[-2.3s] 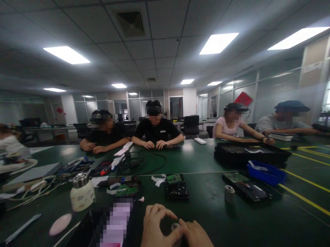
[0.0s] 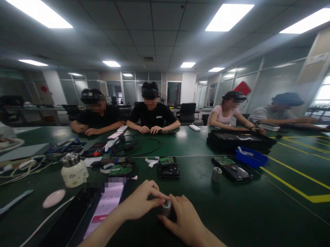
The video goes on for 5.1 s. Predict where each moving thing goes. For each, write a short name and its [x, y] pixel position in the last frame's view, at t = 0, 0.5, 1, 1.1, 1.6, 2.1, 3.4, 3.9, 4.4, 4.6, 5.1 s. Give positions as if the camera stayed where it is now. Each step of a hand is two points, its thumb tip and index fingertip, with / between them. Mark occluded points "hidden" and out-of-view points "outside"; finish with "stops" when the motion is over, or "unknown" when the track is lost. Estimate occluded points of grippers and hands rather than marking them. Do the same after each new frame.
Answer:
left hand: [166, 202]/[170, 199] [168, 201]/[166, 198] [169, 203]/[168, 199] [169, 202]/[168, 199] [169, 201]/[168, 194] [169, 197]/[168, 199] [168, 201]/[168, 198] [169, 201]/[170, 198] [158, 207]/[167, 199] [164, 198]/[167, 195] [169, 202]/[169, 202]

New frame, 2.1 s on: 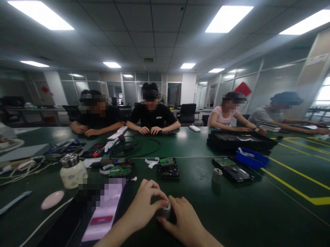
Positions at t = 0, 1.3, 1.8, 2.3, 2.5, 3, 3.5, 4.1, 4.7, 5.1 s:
left hand: [169, 200]/[168, 201] [168, 203]/[168, 200] [169, 204]/[170, 201] [157, 210]/[167, 201] [164, 200]/[167, 197] [169, 205]/[169, 204] [170, 208]/[170, 205] [163, 189]/[161, 190] [155, 188]/[155, 188] [165, 200]/[165, 199]

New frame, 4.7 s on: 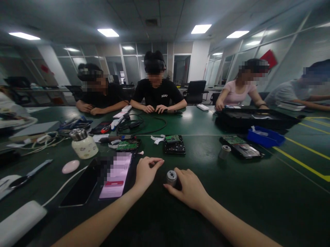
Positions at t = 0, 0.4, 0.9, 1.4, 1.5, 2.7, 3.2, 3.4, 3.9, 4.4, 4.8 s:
left hand: [163, 161]/[162, 161] [172, 171]/[172, 170] [172, 169]/[173, 172] [169, 169]/[174, 166] [165, 167]/[175, 171] [168, 165]/[169, 161] [160, 163]/[160, 160] [168, 168]/[171, 163] [171, 172]/[174, 169] [168, 171]/[175, 170] [167, 169]/[173, 166]

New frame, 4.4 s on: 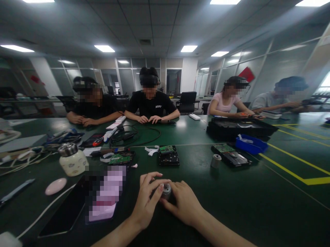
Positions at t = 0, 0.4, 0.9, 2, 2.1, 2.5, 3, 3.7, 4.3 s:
left hand: [161, 185]/[169, 182] [160, 182]/[166, 178] [160, 182]/[166, 182] [161, 180]/[163, 177] [156, 175]/[157, 172] [154, 175]/[153, 172] [163, 184]/[167, 180] [159, 181]/[164, 180] [165, 184]/[168, 180]

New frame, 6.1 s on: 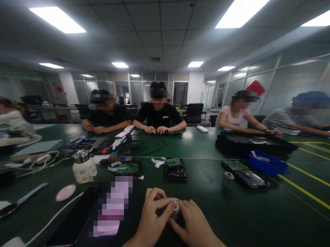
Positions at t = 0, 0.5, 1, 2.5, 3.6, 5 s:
left hand: [174, 201]/[178, 197] [162, 195]/[169, 199] [162, 190]/[163, 185] [173, 207]/[175, 199] [160, 193]/[161, 190] [171, 202]/[177, 198]
right hand: [171, 219]/[169, 204] [170, 219]/[171, 211] [169, 218]/[173, 213] [171, 219]/[171, 209] [168, 218]/[172, 209] [169, 219]/[172, 213]

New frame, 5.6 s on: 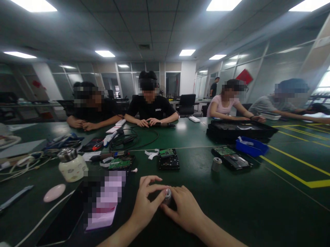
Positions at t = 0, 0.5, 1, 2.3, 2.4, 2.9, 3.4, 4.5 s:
left hand: [166, 188]/[168, 186] [151, 181]/[152, 178] [162, 189]/[167, 187] [162, 185]/[164, 182] [156, 179]/[157, 176] [156, 179]/[156, 174] [167, 191]/[169, 186] [156, 181]/[156, 180]

